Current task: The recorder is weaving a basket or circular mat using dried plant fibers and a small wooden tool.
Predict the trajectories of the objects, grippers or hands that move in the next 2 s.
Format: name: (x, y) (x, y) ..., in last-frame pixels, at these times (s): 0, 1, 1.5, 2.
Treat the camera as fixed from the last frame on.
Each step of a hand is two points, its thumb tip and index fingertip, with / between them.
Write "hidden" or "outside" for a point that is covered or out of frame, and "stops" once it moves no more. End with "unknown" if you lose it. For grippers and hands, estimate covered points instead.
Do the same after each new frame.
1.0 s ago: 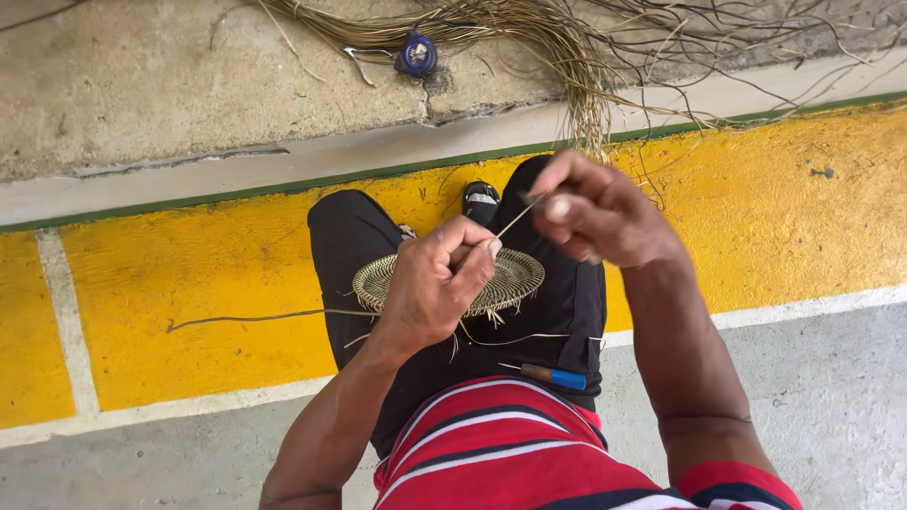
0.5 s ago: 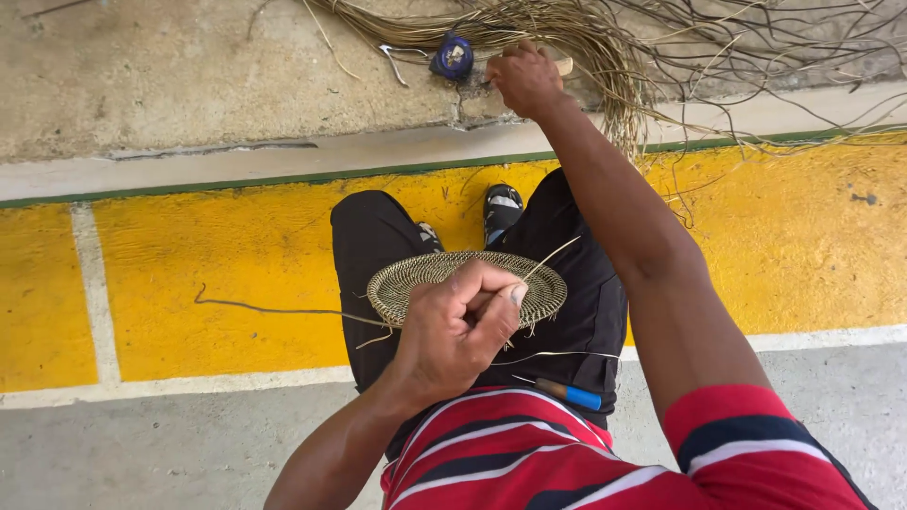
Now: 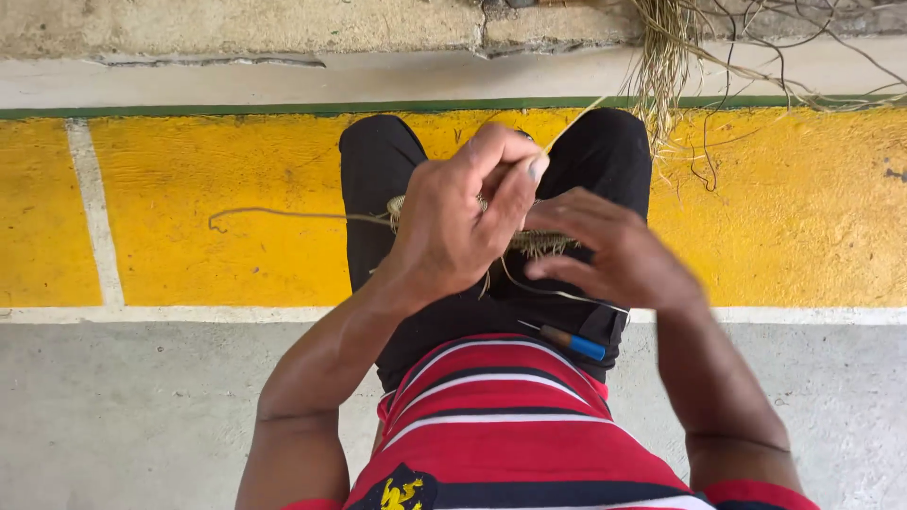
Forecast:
round woven fiber basket: (489, 227) (496, 215) (500, 209) (501, 208)
long dried fiber strand: (564, 133) (546, 170) (565, 139) hidden
left hand: (537, 166)/(533, 164) (520, 208)/(526, 200) (528, 201)/(535, 187) (526, 202)/(536, 187)
right hand: (536, 289)/(521, 235) (608, 79)/(593, 103) (668, 30)/(659, 49) unknown

